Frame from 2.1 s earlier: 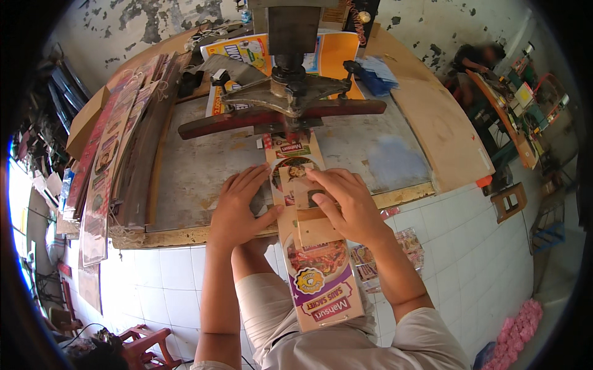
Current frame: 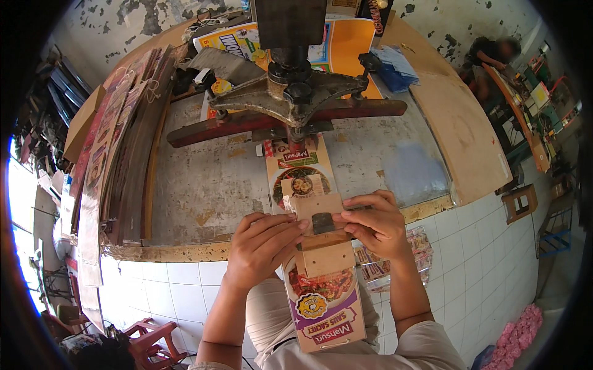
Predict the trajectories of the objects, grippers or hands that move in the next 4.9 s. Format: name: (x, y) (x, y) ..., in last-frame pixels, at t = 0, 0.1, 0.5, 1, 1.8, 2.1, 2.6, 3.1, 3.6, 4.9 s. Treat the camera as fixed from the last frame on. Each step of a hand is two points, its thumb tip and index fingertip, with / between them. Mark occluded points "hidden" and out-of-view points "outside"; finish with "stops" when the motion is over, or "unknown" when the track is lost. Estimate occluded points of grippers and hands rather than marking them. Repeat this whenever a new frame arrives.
brown cardboard jig with dark window: (323, 232) (323, 232) (324, 233) (324, 234) (324, 233) (324, 232) (323, 229) (324, 214) (310, 204) (300, 162)
small clear plastic piece: (316, 211) (316, 211) (316, 212) (316, 212) (317, 212) (317, 211) (317, 212) (319, 195) (305, 184) hidden
left hand: (297, 240)/(301, 227) (297, 241)/(300, 230) (294, 243)/(297, 235) (296, 240)/(296, 234) (293, 242)/(299, 234) (295, 239)/(299, 233) (282, 244)/(275, 229) (288, 242)/(277, 218) (287, 242)/(280, 217) (287, 249)/(279, 222)
right hand: (343, 228)/(342, 213) (343, 228)/(341, 214) (343, 231)/(343, 216) (342, 230)/(343, 218) (343, 230)/(344, 219) (344, 226)/(345, 216) (331, 273)/(331, 251) (335, 259)/(334, 238) (325, 238)/(320, 220) (315, 186)/(311, 173)

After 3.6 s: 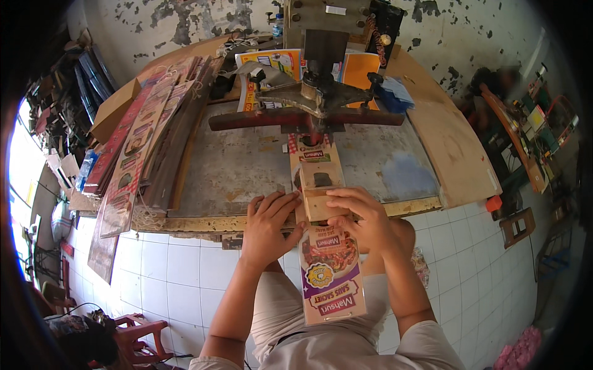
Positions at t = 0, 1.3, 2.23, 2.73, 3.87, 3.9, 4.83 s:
brown cardboard jig with dark window: (322, 191) (316, 156) stops
left hand: (300, 225)/(297, 202) (300, 230)/(296, 206) (281, 183)/(283, 165) (282, 174)/(288, 158) (283, 174)/(290, 155) stops
right hand: (333, 221)/(330, 202) (326, 180)/(324, 169) (344, 168)/(342, 155) (340, 173)/(335, 154) stops

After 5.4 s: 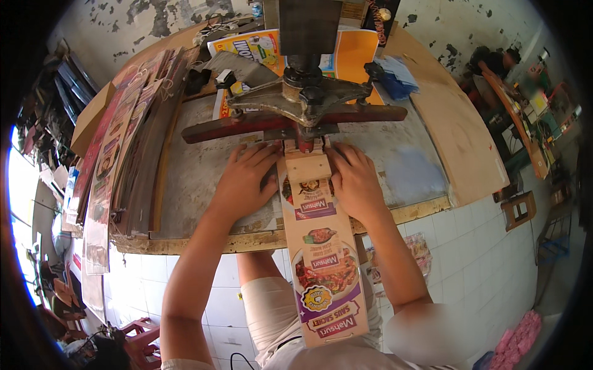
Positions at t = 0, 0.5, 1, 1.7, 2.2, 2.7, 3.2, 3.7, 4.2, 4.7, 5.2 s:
brown cardboard jig with dark window: (308, 161) (308, 161) (308, 161) (308, 159) (310, 156) (312, 156) (312, 156) (312, 156) (312, 156) (309, 158) (326, 203)
left hand: (270, 179)/(278, 154) (268, 179)/(276, 154) (267, 179)/(274, 163) (288, 216)/(289, 180) (277, 190)/(277, 160) (276, 180)/(283, 150) (276, 181)/(283, 152) (279, 176)/(276, 142) (276, 175)/(276, 143) (268, 189)/(275, 155) (276, 242)/(282, 219)
right hand: (335, 172)/(330, 149) (335, 171)/(329, 149) (332, 167)/(335, 152) (321, 179)/(323, 157) (334, 163)/(336, 150) (338, 170)/(334, 153) (336, 170)/(333, 153) (336, 170)/(333, 153) (337, 170)/(333, 153) (335, 172)/(330, 154) (343, 229)/(349, 208)

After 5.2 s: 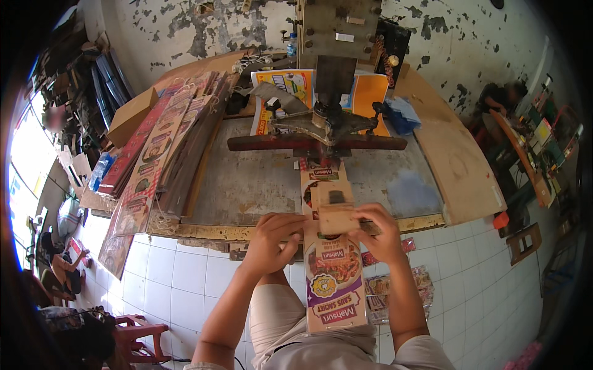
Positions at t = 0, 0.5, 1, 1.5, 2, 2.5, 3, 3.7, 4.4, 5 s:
brown cardboard jig with dark window: (337, 207) (457, 195) stops
left hand: (293, 238)/(301, 219) (285, 244)/(283, 225) (285, 250)/(279, 232) (285, 251)/(280, 236) (286, 251)/(281, 237) (287, 252)/(281, 237) (289, 251)/(281, 237) (286, 251)/(281, 237) (224, 238)/(203, 232) (206, 233)/(215, 227)
right hand: (349, 232)/(355, 215) (458, 204)/(465, 201) (381, 240)/(399, 222) (377, 243)/(393, 227) stops

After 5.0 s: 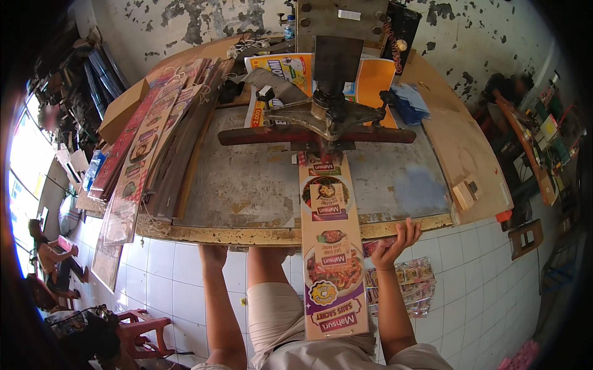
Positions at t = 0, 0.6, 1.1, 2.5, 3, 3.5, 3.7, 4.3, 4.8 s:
long printed Mahsuri display strip: (332, 236) (332, 236) (332, 236) (328, 204) (327, 196) (327, 194) stops
left hand: (202, 228)/(211, 221) (249, 248)/(260, 250) (269, 240)/(267, 231) (296, 220)/(295, 204) (306, 236)/(306, 213) (305, 234)/(304, 213) (303, 233)/(305, 210) (300, 230)/(301, 201) (299, 229)/(301, 200)
right hand: (382, 242)/(398, 224) (380, 241)/(398, 224) (384, 238)/(400, 222) (355, 255)/(364, 225) (354, 248)/(361, 219) (357, 242)/(361, 219) (366, 222)/(374, 202) (349, 217)/(351, 197) (349, 217)/(352, 197)

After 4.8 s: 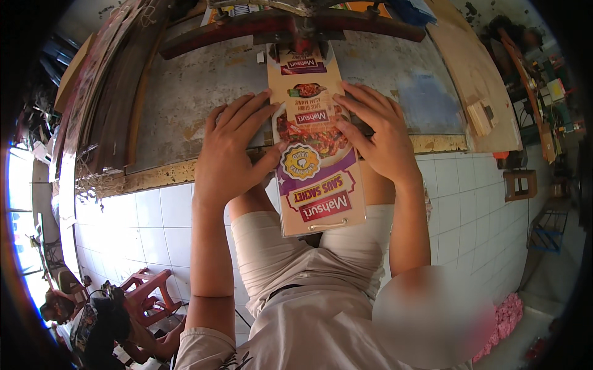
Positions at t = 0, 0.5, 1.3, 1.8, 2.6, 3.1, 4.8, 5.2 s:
brown cardboard jig with dark window: (481, 117) (481, 117) (481, 117) (481, 117) (481, 117) (481, 116) (332, 136) (332, 136)
right hand: (338, 126)/(341, 100) (338, 126)/(340, 99) (338, 126)/(339, 98) (338, 126)/(339, 99) (344, 120)/(349, 98) (464, 119)/(476, 109) (420, 115)/(425, 98) (414, 115)/(423, 98)

